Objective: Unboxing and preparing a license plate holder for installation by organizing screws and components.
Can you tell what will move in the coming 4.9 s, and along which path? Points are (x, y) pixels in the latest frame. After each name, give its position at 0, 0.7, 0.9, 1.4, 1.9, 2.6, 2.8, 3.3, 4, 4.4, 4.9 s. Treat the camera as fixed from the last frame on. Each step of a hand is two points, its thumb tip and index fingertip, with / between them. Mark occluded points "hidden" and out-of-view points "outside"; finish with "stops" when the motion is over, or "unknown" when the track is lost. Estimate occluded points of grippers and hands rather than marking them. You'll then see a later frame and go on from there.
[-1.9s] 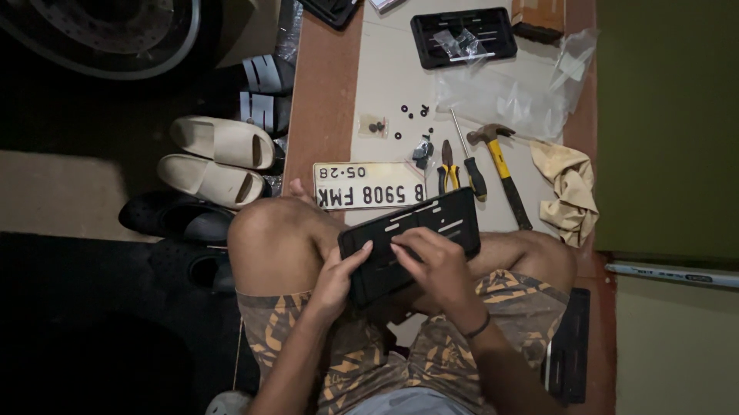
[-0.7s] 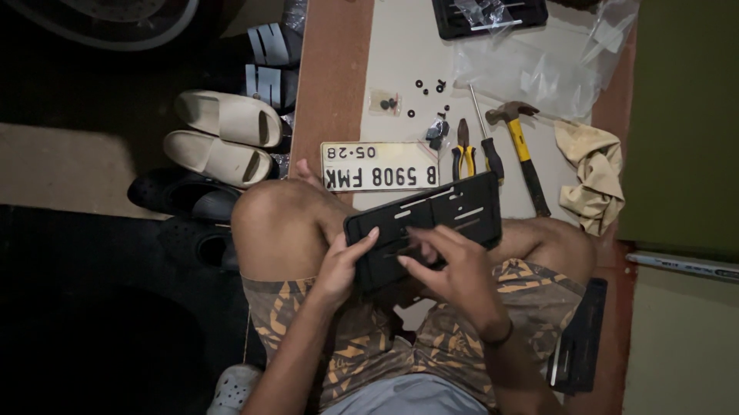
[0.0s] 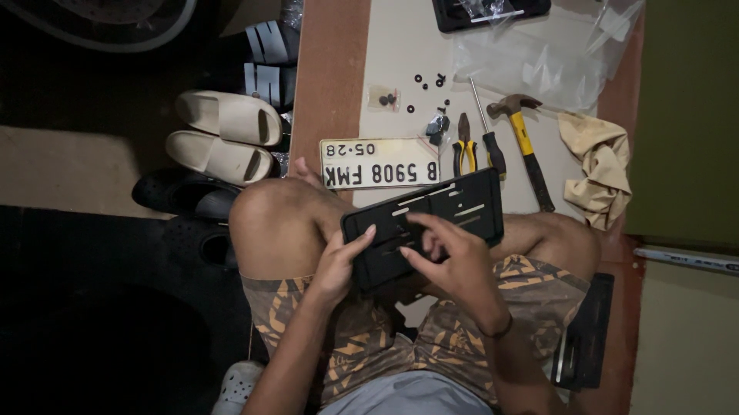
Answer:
black license plate holder: (423, 228) (423, 228) (420, 227) (414, 227) (426, 246) (431, 244) (428, 244) (429, 243) (428, 244) (426, 244) (427, 229)
small black screw with washer: (440, 81) (440, 81) (440, 81) (440, 81) (440, 81) (440, 81) (440, 81) (442, 70) (438, 76) (435, 77) (454, 75)
right hand: (405, 251)/(413, 229) (404, 233)/(409, 224) (404, 231)/(409, 224) (443, 203)/(452, 178) (463, 117)/(462, 106) (451, 81)/(448, 73) (442, 85)/(440, 75) (441, 76)/(437, 70) (440, 79)/(437, 72) (437, 80)/(438, 74) (453, 83)/(456, 81)

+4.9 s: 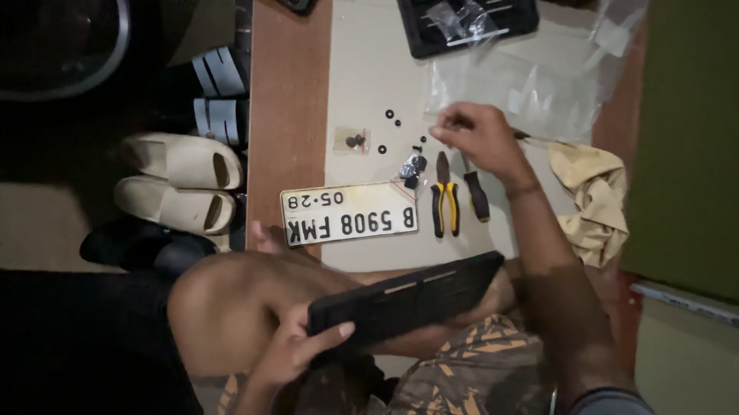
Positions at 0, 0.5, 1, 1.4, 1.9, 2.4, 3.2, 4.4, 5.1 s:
black license plate holder: (404, 304) (447, 358) (418, 369) (422, 353) stops
small black screw with washer: (435, 127) (580, 358) (490, 402) outside outside outside outside outside (482, 385)
left hand: (344, 328)/(352, 314) outside outside outside/(445, 414) (455, 407)/(458, 404) (454, 413)/(462, 407) outside outside (361, 373)/(368, 348)
right hand: (436, 134)/(440, 130) (577, 354)/(582, 348) (489, 396)/(489, 390) outside outside/(490, 413) outside outside outside (489, 384)/(487, 369)

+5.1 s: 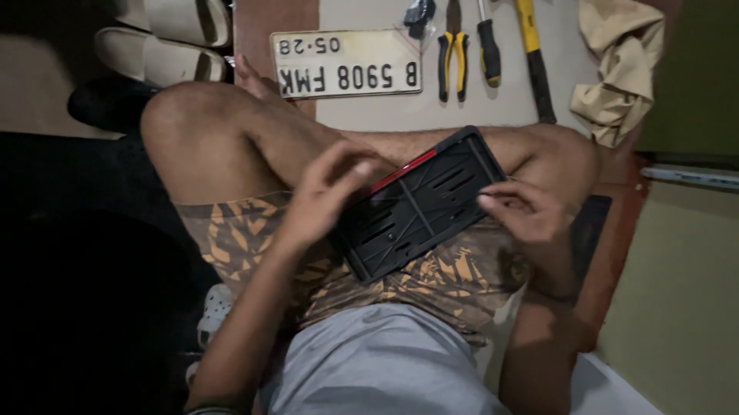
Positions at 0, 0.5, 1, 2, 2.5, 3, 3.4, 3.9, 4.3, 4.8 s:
black license plate holder: (416, 205) (428, 207) (434, 204) (445, 203) (446, 172) (437, 166) (399, 164) (396, 168) stops
small black screw with washer: (479, 195) (460, 193) hidden hidden hidden hidden hidden hidden hidden hidden
left hand: (361, 168)/(367, 151) (426, 163)/(419, 158) (430, 161)/(430, 150) (427, 174)/(428, 144) (470, 235)/(483, 180) (401, 157)/(416, 143) (378, 130)/(383, 123) (370, 122)/(377, 112) stops
right hand: (486, 203)/(486, 192) (466, 204)/(463, 192) (484, 210)/(480, 191) (506, 178)/(473, 158) (535, 181)/(497, 150) (489, 170)/(534, 116) (473, 107)/(468, 92) outside outside outside

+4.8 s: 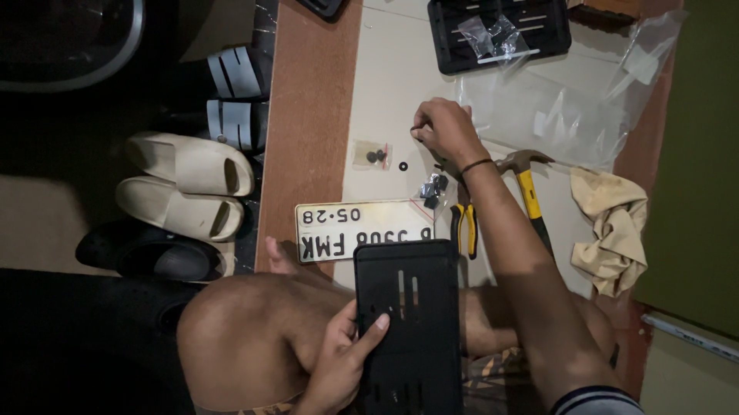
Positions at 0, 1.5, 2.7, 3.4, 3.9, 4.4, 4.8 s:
black license plate holder: (408, 340) outside outside outside outside (400, 372) (398, 354)
small black washer: (413, 130) outside outside outside hidden hidden hidden
left hand: (385, 317)/(392, 299) (394, 401)/(411, 382) (391, 388)/(407, 373) (392, 387)/(409, 371) (389, 377)/(406, 358) (375, 340)/(388, 327) (376, 321)/(386, 307)
right hand: (415, 132)/(419, 125) outside (422, 403)/(421, 389) (423, 408)/(416, 394) (409, 403)/(406, 387) (470, 278)/(469, 260) (420, 154)/(421, 139)

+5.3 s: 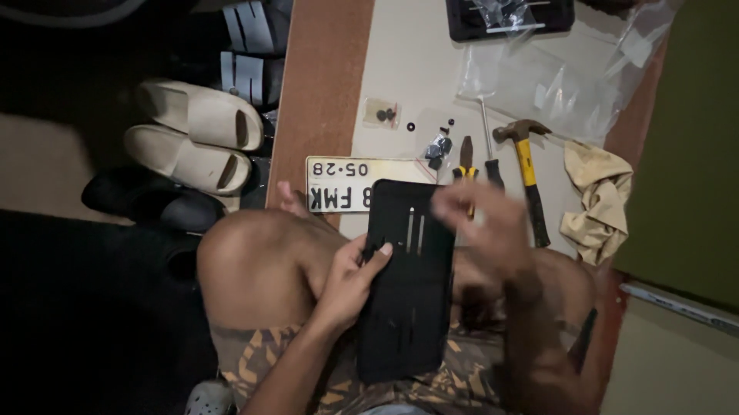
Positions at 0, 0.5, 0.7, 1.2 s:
small black nut: (436, 202) (401, 265) (398, 265) hidden
right hand: (439, 203)/(441, 191) (409, 268)/(409, 255) (407, 270)/(405, 258) (400, 273)/(411, 254)

